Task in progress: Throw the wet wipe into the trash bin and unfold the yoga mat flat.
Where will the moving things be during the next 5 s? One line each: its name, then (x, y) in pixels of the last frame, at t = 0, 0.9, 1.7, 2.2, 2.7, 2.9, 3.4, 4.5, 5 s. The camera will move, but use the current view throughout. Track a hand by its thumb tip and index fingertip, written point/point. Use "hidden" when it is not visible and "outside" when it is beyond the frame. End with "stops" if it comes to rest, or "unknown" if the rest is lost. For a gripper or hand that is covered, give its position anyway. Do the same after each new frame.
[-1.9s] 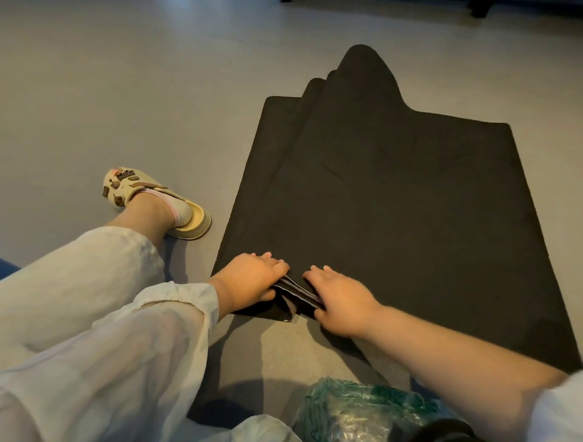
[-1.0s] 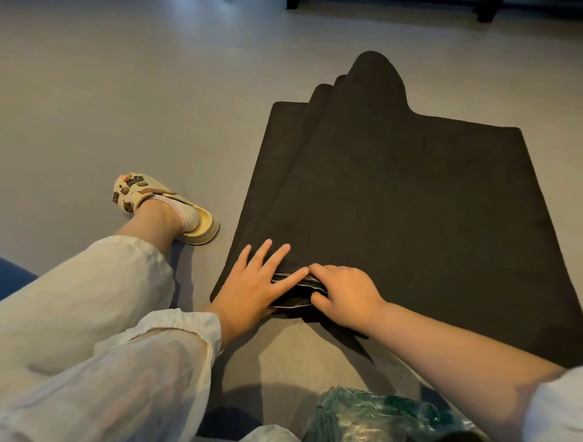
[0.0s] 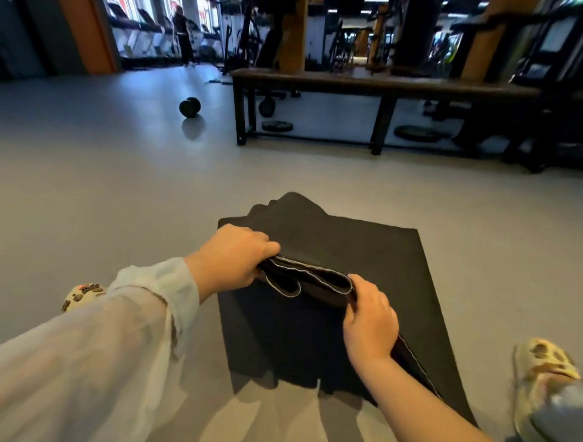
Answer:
pink and black yoga mat: (337, 273) (357, 126) (337, 231) (360, 273) (362, 271) (349, 262) (308, 254) (291, 251) (261, 256)
left hand: (263, 265)/(273, 254) outside (304, 141)/(315, 109) (306, 263)/(293, 233) (281, 265)/(265, 272) (239, 216)/(239, 204) (134, 280)/(120, 251) (129, 309)/(139, 289) (63, 287)/(61, 280)
right hand: (346, 307)/(346, 278) outside (355, 131)/(358, 97) (336, 254)/(346, 238) (296, 279)/(313, 255) (263, 277)/(273, 250) (233, 296)/(233, 268) (235, 294)/(226, 281) (177, 308)/(168, 304)

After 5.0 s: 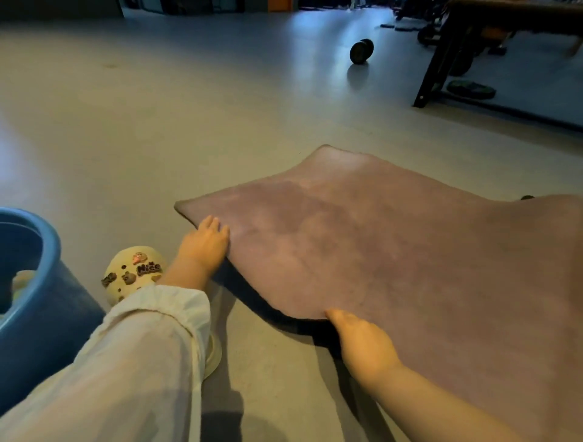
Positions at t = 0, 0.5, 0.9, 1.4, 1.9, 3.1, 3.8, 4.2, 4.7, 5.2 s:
pink and black yoga mat: (428, 273) (453, 286) (439, 281) (480, 294) (480, 294) (480, 294) (501, 292) (520, 309) (541, 324) (553, 333)
left hand: (222, 239)/(222, 228) (221, 226)/(232, 203) (246, 265)/(260, 245) outside outside outside outside/(580, 294) outside outside outside
right hand: (336, 327)/(324, 312) (354, 361)/(335, 314) (346, 347)/(343, 328) outside outside outside outside outside outside outside

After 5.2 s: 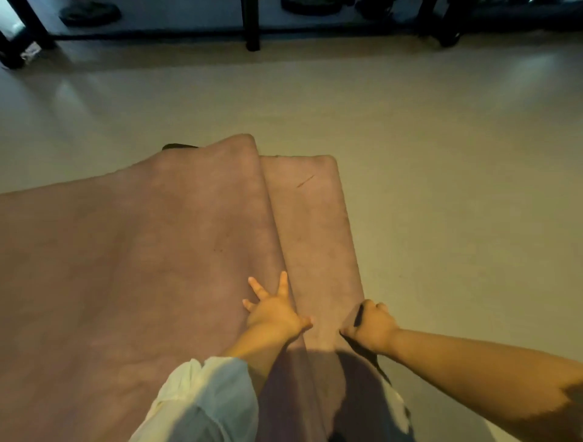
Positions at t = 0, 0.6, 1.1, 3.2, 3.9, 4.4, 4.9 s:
pink and black yoga mat: (173, 287) (215, 284) (219, 272) (194, 271) (239, 258) (294, 253) (320, 232)
left hand: (311, 316)/(282, 268) (294, 317)/(279, 267) (315, 313)/(305, 287) (201, 326)/(194, 299) (347, 288)/(346, 251) (417, 295)/(421, 261) (429, 299)/(432, 238)
right hand: (339, 326)/(362, 308) (384, 272)/(391, 268) (429, 249)/(444, 235) (263, 432)/(244, 405) (521, 349)/(522, 330) (524, 390)/(513, 365) (488, 289)/(488, 283)

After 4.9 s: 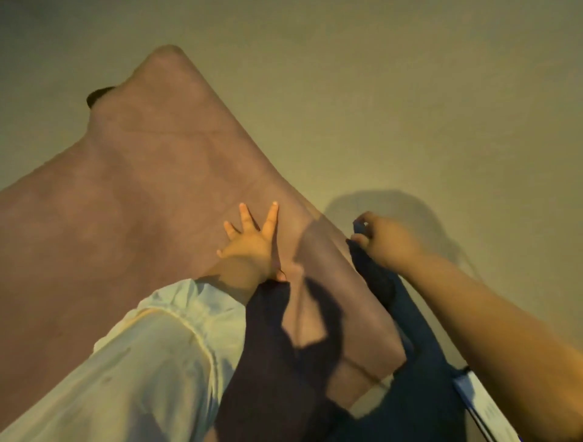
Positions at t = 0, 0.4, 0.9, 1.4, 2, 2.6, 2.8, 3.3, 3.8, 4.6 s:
pink and black yoga mat: (164, 232) (166, 226) (152, 215) (158, 231) (144, 259) (181, 255) (221, 231) (267, 193) (346, 124) (338, 123)
left hand: (284, 278)/(274, 200) (266, 249)/(279, 199) (267, 247)/(286, 196) (291, 230)/(317, 214) (171, 281)/(182, 271) (248, 244)/(224, 211) (294, 243)/(276, 202) (387, 219)/(366, 180) (437, 158)/(428, 123) (438, 173)/(421, 129)
right hand: (349, 234)/(355, 222) (325, 248)/(340, 230) (357, 253)/(359, 245) (324, 209)/(332, 213) (295, 213)/(297, 209) (380, 152)/(384, 149) (439, 150)/(452, 149) (450, 171)/(469, 168) (560, 48)/(561, 49) (473, 142)/(478, 123)

